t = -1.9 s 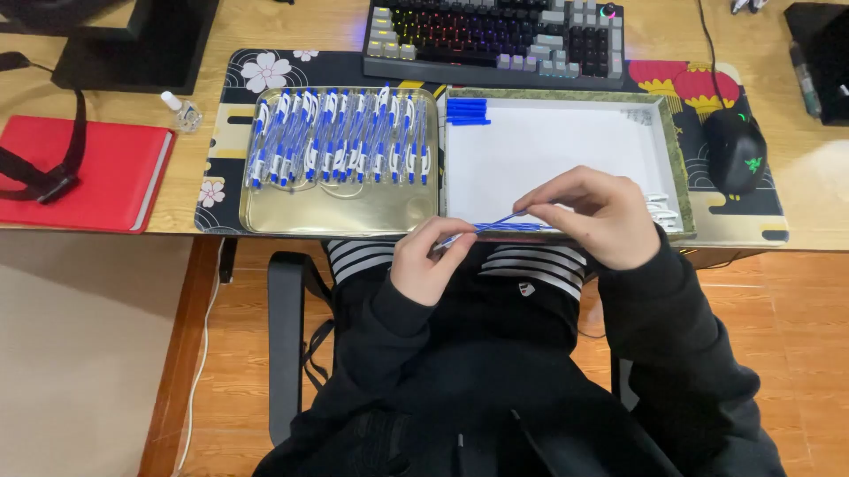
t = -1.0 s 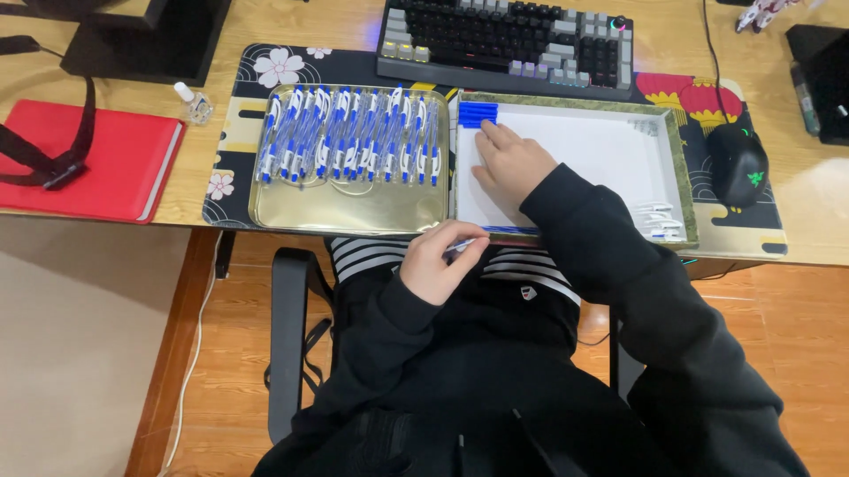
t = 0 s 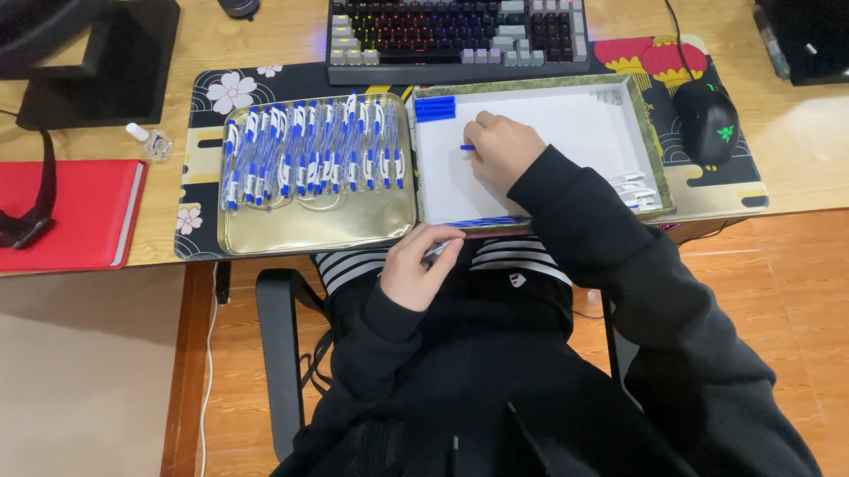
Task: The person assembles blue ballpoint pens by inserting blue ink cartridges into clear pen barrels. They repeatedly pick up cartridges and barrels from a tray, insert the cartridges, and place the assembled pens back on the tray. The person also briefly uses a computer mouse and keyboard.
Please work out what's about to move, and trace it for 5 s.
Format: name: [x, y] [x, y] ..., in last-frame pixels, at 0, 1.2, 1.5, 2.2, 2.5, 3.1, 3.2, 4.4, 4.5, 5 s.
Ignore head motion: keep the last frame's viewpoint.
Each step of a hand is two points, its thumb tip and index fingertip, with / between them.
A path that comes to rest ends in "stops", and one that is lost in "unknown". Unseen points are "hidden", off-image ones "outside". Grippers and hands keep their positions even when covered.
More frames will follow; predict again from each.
clear pen barrel with white clip: [435, 250] [437, 254] [437, 250] [410, 266] [374, 268] [270, 243] [242, 233] [268, 187] [272, 185] hidden
blue pen plunger: [472, 147] [467, 237] [462, 235] hidden hidden hidden hidden hidden hidden hidden
black computer mouse: [706, 122] [706, 122] [706, 122] [706, 122] [706, 122] [699, 115] [698, 114] [700, 115] [701, 116] [689, 116]
left hand: [459, 242]/[464, 235] [459, 249]/[466, 237] [461, 246]/[462, 232] [381, 224]/[412, 243] [326, 219]/[347, 257] [200, 222]/[238, 232] [183, 207]/[208, 183] [275, 172]/[276, 172] [280, 172]/[279, 169] [431, 231]/[434, 220]
right hand: [478, 148]/[473, 144] [473, 227]/[458, 224] [472, 229]/[469, 217] [595, 142]/[581, 123] [735, 94]/[729, 90] [712, 106]/[733, 87] [710, 106]/[729, 88] [701, 115]/[723, 93] [704, 114]/[726, 93] [643, 115]/[637, 111]

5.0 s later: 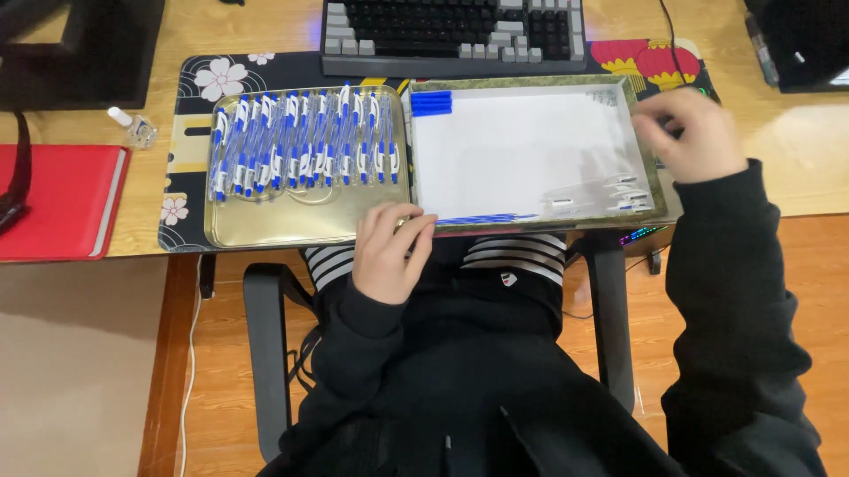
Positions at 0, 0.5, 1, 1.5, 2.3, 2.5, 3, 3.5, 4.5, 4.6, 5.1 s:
clear pen barrel with white clip: hidden hidden hidden hidden [599, 193] [586, 174] [476, 219] [479, 213] [468, 226] [467, 251] [417, 246]
left hand: [430, 227]/[433, 216] [428, 229]/[433, 219] [430, 231]/[435, 221] [432, 233]/[437, 222] [436, 231]/[441, 226] [439, 232]/[444, 227] [462, 248]/[461, 218] [458, 244]/[460, 220] [446, 250]/[430, 239] [437, 253]/[423, 245] [436, 240]/[432, 228]
right hand: [641, 119]/[635, 115] [639, 122]/[630, 121] [682, 125]/[703, 96] [667, 126]/[692, 95] [584, 189]/[580, 184] [576, 171]/[573, 165] [479, 226]/[464, 212] [562, 140]/[586, 103] [575, 131]/[587, 122] [581, 134]/[590, 126] [580, 146]/[577, 144]

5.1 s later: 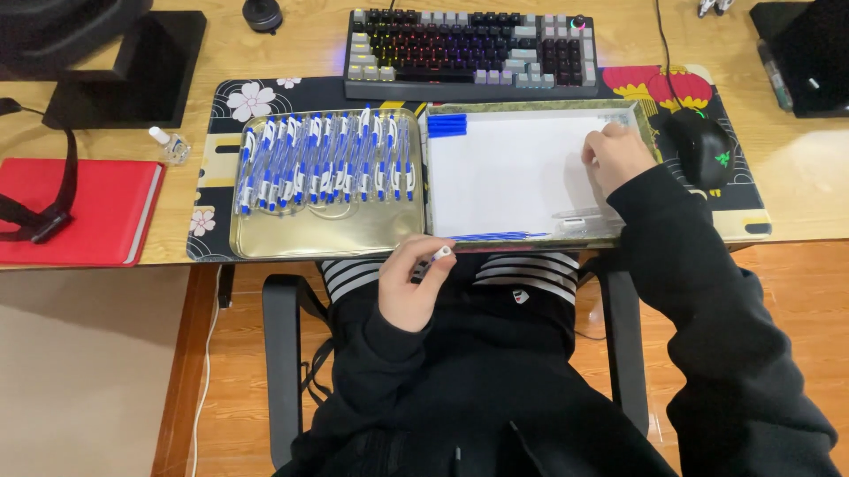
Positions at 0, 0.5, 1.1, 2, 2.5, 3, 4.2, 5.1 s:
clear pen barrel with white clip: [432, 260] [455, 255] [453, 267] [457, 263] [458, 260] [460, 259] [452, 258] [450, 256]
left hand: [451, 254]/[448, 242] [469, 256]/[478, 239] [468, 265]/[475, 254] [470, 263]/[481, 255] [466, 261]/[477, 254] [472, 259]/[483, 253] [464, 253]/[475, 245] [465, 252]/[471, 246]
right hand: [594, 164]/[591, 163] [574, 176]/[563, 164] [481, 263]/[470, 255] [674, 138]/[705, 104] [681, 139]/[710, 111] [654, 118]/[664, 93] [463, 214]/[458, 207] [496, 188]/[497, 159]

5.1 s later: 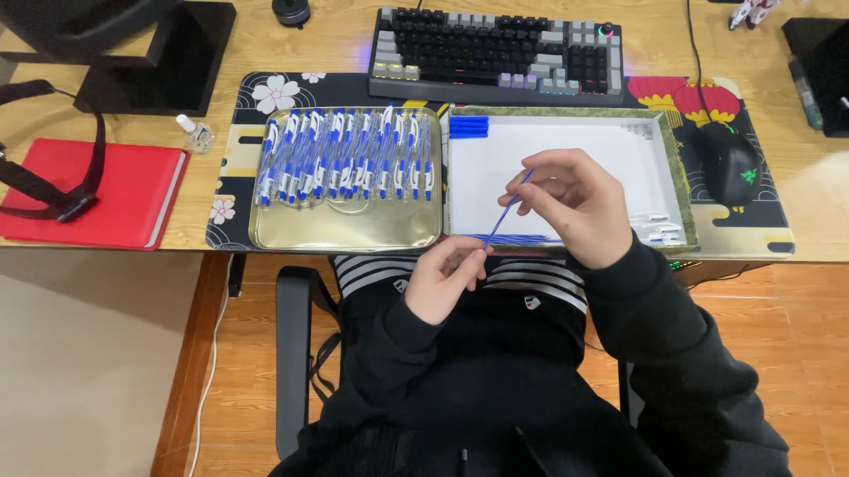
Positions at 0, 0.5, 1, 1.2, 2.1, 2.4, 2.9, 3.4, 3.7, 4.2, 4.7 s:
clear pen barrel with white clip: [467, 256] [453, 251] [453, 252] [453, 254] [447, 253] [451, 253] [449, 253] [454, 262] [453, 262] [450, 258] [453, 265]
blue pen plunger: [468, 135] [468, 135] [468, 135] [468, 135] [476, 159] [490, 172] [502, 197] [488, 239] [494, 240] [484, 235] [498, 246]
left hand: [482, 253]/[488, 247] [466, 245]/[475, 239] [468, 248]/[479, 241] [471, 250]/[480, 243] [466, 246]/[475, 240] [468, 249]/[477, 242] [464, 244]/[478, 238] [478, 254]/[482, 244] [477, 256]/[481, 247] [470, 252]/[475, 244] [481, 260]/[484, 250]
right hand: [518, 190]/[522, 161] [476, 183]/[465, 166] [478, 175]/[462, 144] [474, 176]/[462, 145] [491, 166]/[488, 164] [502, 179]/[490, 165] [499, 197]/[493, 192] [484, 244]/[479, 239] [481, 249]/[473, 246] [484, 239]/[472, 221] [490, 251]/[485, 246]

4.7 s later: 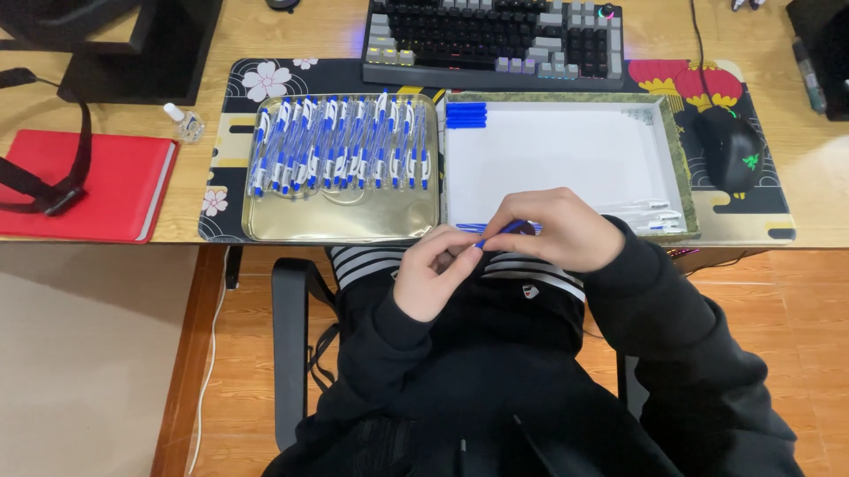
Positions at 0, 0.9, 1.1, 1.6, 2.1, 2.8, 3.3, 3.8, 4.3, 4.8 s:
clear pen barrel with white clip: [451, 256] [453, 256] [454, 256] [457, 256] [451, 264] [462, 271] [442, 275] [431, 275] [426, 267] [428, 267]
blue pen plunger: [496, 236] [482, 244] [481, 246] hidden hidden hidden hidden hidden hidden hidden
black computer mouse: [728, 148] [728, 148] [728, 148] [728, 148] [728, 138] [712, 137] stops
left hand: [479, 250]/[482, 240] [479, 251]/[485, 235] [478, 251]/[484, 235] [481, 249]/[486, 233] [427, 235]/[436, 227] [437, 226]/[442, 211] [435, 223]/[452, 213] [423, 221]/[421, 232] [407, 210]/[431, 215] [389, 212]/[404, 248]
right hand: [488, 241]/[483, 236] [483, 243]/[478, 243] [488, 243]/[479, 244] [501, 250]/[481, 240] [723, 102]/[755, 85] [700, 128]/[733, 111] [702, 125]/[732, 103] [701, 129]/[740, 107] [700, 129]/[724, 103] [698, 131]/[726, 104]

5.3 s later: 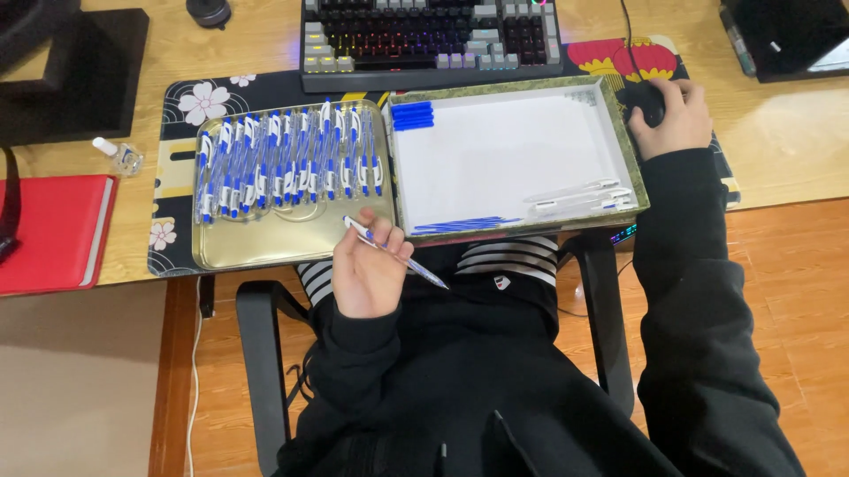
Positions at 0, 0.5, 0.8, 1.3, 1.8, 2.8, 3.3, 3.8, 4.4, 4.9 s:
clear pen barrel with white clip: [397, 254] [398, 251] [398, 258] [412, 265] [400, 261] [407, 274] [356, 258] [264, 166] hidden hidden
black computer mouse: [646, 109] [647, 112] [646, 112] [648, 112] [649, 114] [662, 111] [662, 110] [660, 109] [666, 110] [667, 124]
left hand: [357, 228]/[365, 221] [367, 227]/[376, 205] [371, 229]/[362, 200] [382, 236]/[370, 216] [372, 226]/[368, 201] [383, 235]/[378, 215] [338, 217]/[352, 216] [260, 164]/[258, 153] [320, 200]/[311, 182] [374, 230]/[380, 209]
right hand: [637, 108]/[652, 83] [638, 110]/[654, 86] [638, 110]/[654, 86] [639, 112]/[652, 87] [638, 112]/[653, 88] [651, 108]/[669, 86] [650, 109]/[669, 87] [648, 106]/[668, 85] [657, 92]/[685, 73] [569, 199]/[562, 192]

